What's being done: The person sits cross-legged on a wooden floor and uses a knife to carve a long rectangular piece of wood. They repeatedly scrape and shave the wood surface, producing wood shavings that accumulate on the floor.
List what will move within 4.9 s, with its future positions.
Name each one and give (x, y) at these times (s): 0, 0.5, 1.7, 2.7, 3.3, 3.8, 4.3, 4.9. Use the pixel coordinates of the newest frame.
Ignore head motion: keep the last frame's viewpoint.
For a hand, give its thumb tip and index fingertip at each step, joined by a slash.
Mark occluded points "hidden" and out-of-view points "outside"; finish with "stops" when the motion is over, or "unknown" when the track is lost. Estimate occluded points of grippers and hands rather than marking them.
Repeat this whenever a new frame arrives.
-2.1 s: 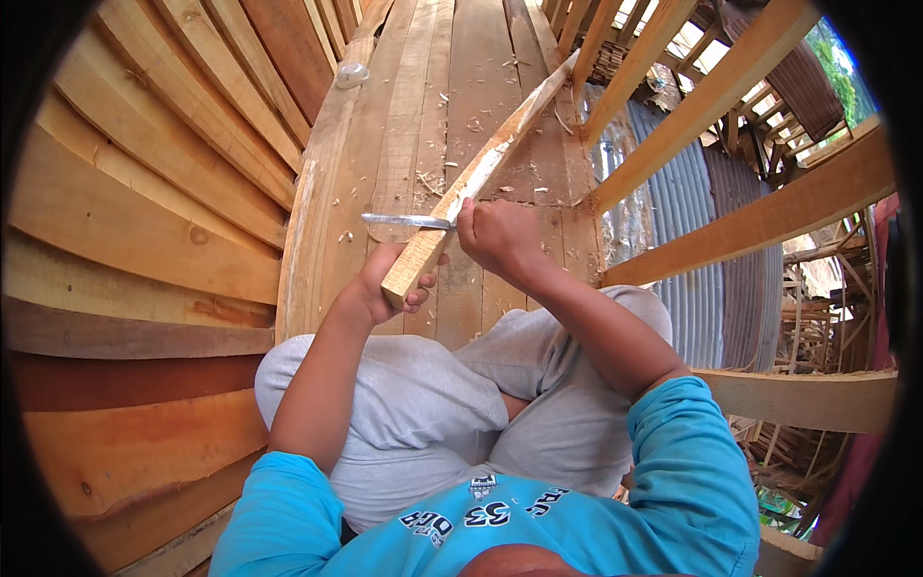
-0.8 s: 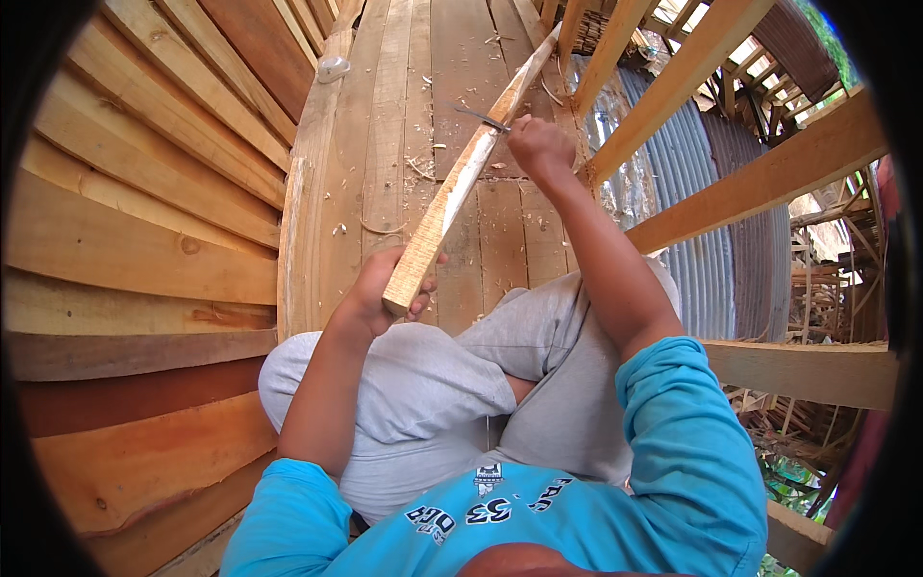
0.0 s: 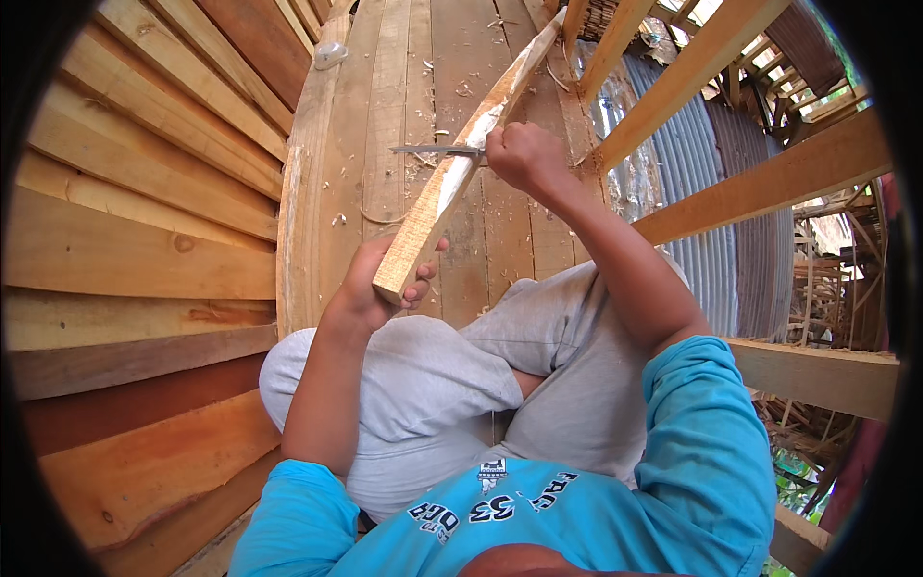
long wooden stick: (464, 151) (460, 155) (457, 148) (444, 181) (455, 169) (461, 157) (468, 151) (481, 131)
knife with dark handle: (467, 151) (434, 198) (484, 148) (517, 197) stops
left hand: (404, 233)/(440, 244) (407, 230)/(441, 247) (401, 216)/(437, 229) (414, 208)/(447, 221) (410, 214)/(441, 234) (406, 217)/(442, 234) (417, 216)/(448, 235) (413, 221)/(448, 233)
right hand: (494, 134)/(506, 160) (461, 179)/(483, 205) (495, 128)/(502, 163) outside (408, 348)/(399, 331) (631, 367)/(597, 327) unknown

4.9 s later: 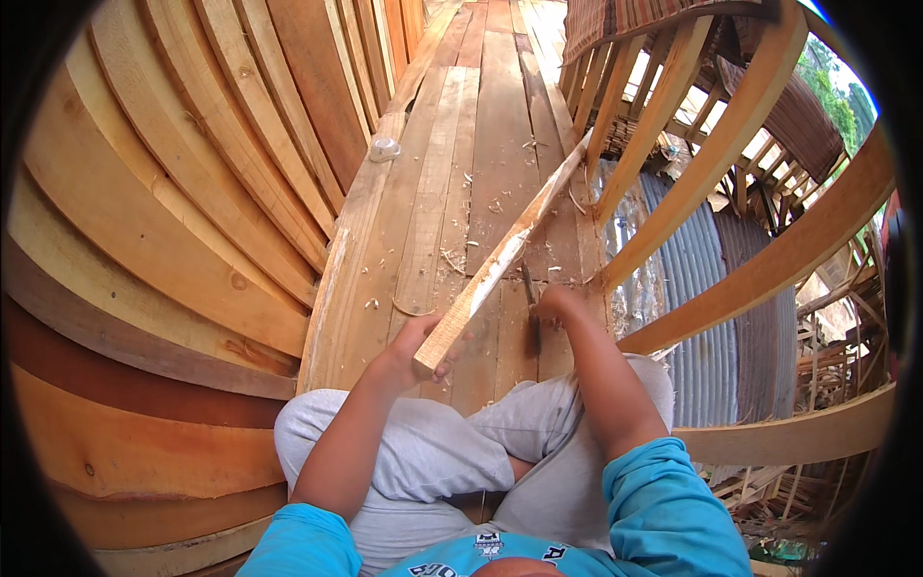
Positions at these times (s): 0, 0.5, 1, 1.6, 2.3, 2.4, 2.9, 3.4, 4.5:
knife with dark handle: (532, 306) (534, 301) (553, 251) (482, 284) (487, 270) (465, 284) (487, 264) (501, 265) (476, 289)
right hand: (534, 312)/(548, 315) (533, 315)/(540, 312) (552, 268)/(555, 257) (498, 295)/(501, 288) (513, 258)/(525, 286) (494, 276)/(509, 306) (508, 258)/(521, 286) (523, 253)/(533, 274) (496, 277)/(512, 299)

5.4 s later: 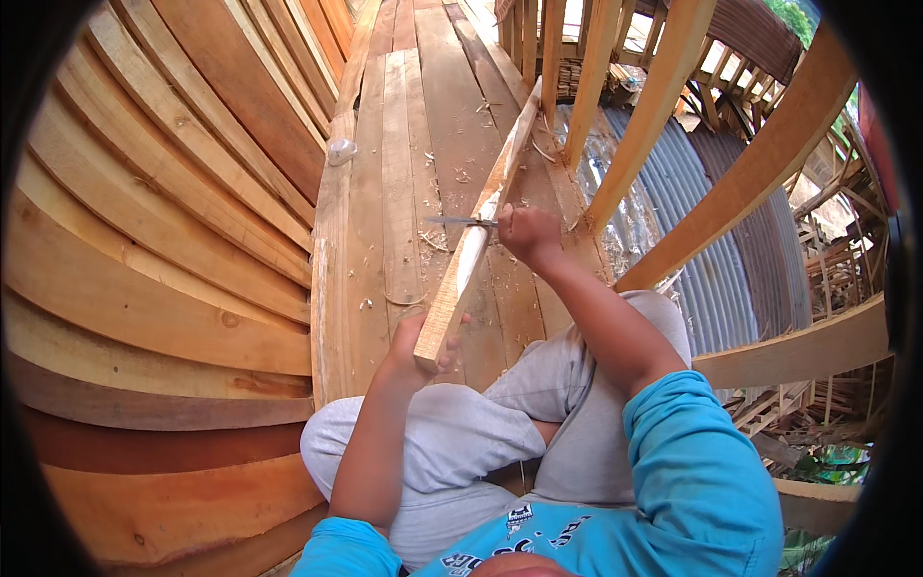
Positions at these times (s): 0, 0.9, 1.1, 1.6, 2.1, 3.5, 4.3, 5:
knife with dark handle: (482, 222) (510, 196) (461, 251) (488, 201) (484, 216) (482, 210) (494, 229) (482, 199)
right hand: (504, 208)/(515, 230) (537, 187)/(541, 210) (474, 235)/(496, 252) (499, 203)/(504, 214) (482, 224)/(505, 232) (489, 213)/(498, 230) (479, 212)/(504, 235) (488, 204)/(511, 236)

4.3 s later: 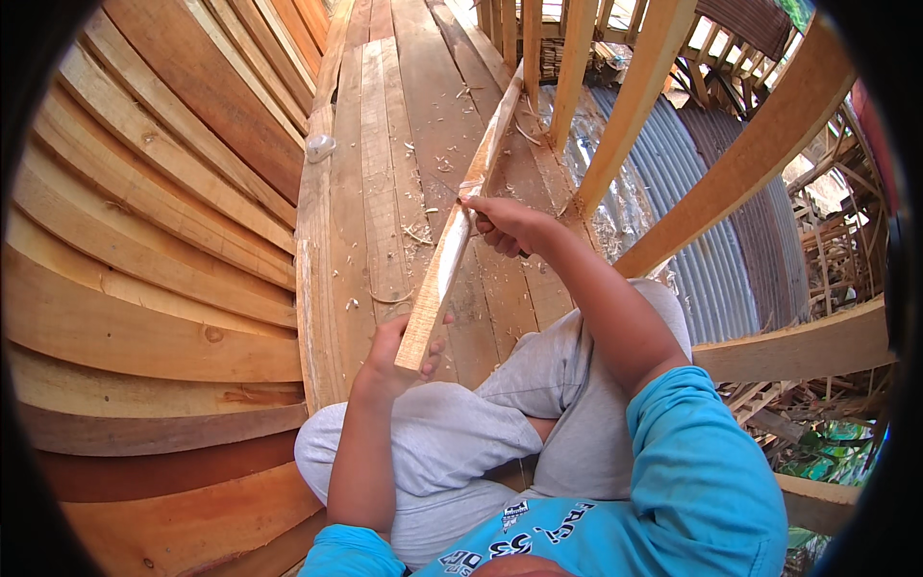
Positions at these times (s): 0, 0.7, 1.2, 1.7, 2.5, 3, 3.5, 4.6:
long wooden stick: (464, 211) (457, 217) (456, 216) (458, 211) (466, 209) (444, 203) (463, 208) (450, 217)
knife with dark handle: (482, 218) (468, 187) (462, 197) (489, 160) (504, 161) (447, 213) (487, 189) (478, 191)
left hand: (415, 311)/(449, 319) (415, 309)/(449, 318) (415, 311)/(447, 320) (406, 313)/(440, 318) (417, 315)/(449, 324) (382, 302)/(423, 306) (412, 303)/(448, 312) (408, 316)/(442, 323)
right hand: (465, 200)/(492, 224) (474, 192)/(500, 224) (467, 198)/(496, 234) (490, 165)/(530, 196) (497, 166)/(524, 186) (460, 209)/(473, 223) (503, 182)/(509, 206) (492, 172)/(505, 201)

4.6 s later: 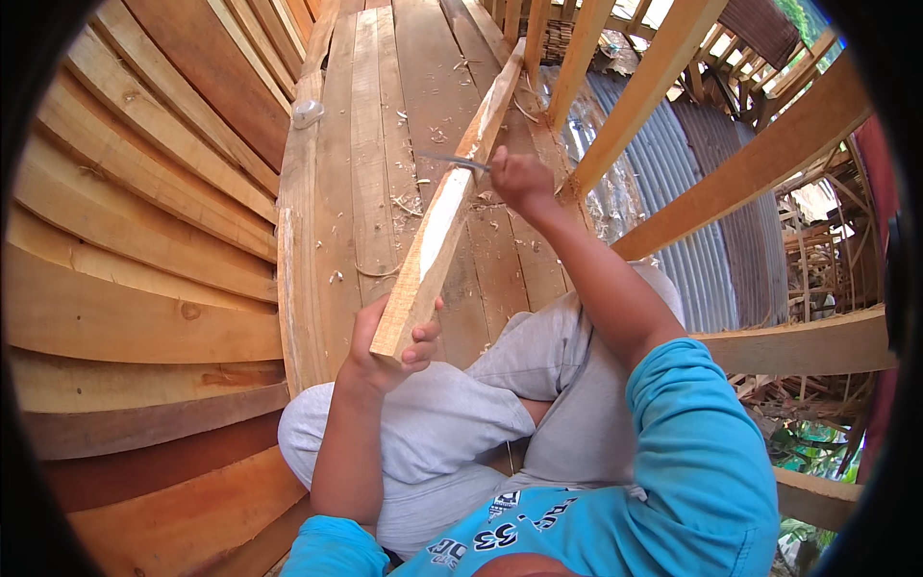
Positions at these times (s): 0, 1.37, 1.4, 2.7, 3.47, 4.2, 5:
knife with dark handle: (477, 166) (478, 172) (483, 169) (480, 146) (484, 164) (520, 131) (482, 158)
right hand: (494, 148)/(504, 179) (500, 159)/(506, 186) (509, 154)/(515, 181) (490, 151)/(489, 164) (481, 155)/(502, 180) (520, 134)/(525, 169) (484, 153)/(505, 183)

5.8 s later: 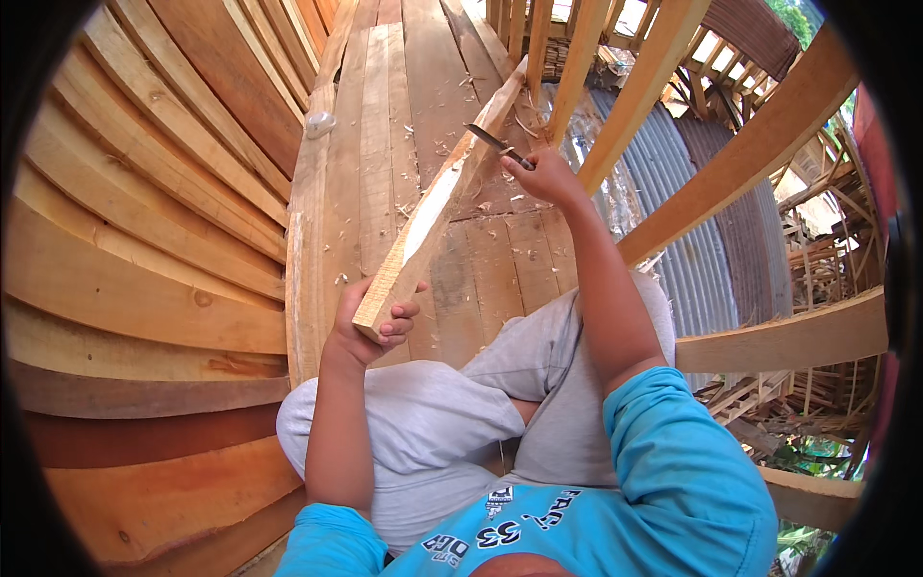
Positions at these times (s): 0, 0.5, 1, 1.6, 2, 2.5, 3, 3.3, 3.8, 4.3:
knife with dark handle: (509, 151) (532, 175) (515, 203) (545, 192) (553, 191) (562, 190) (539, 181) (525, 176) (532, 153) (493, 176)
right hand: (509, 163)/(529, 182) (546, 181)/(540, 175) (518, 218)/(524, 211) (544, 207)/(549, 209) (556, 204)/(561, 203) (564, 199)/(571, 190) (555, 202)/(561, 197) (532, 190)/(534, 180) (543, 170)/(545, 165) (501, 182)/(500, 179)

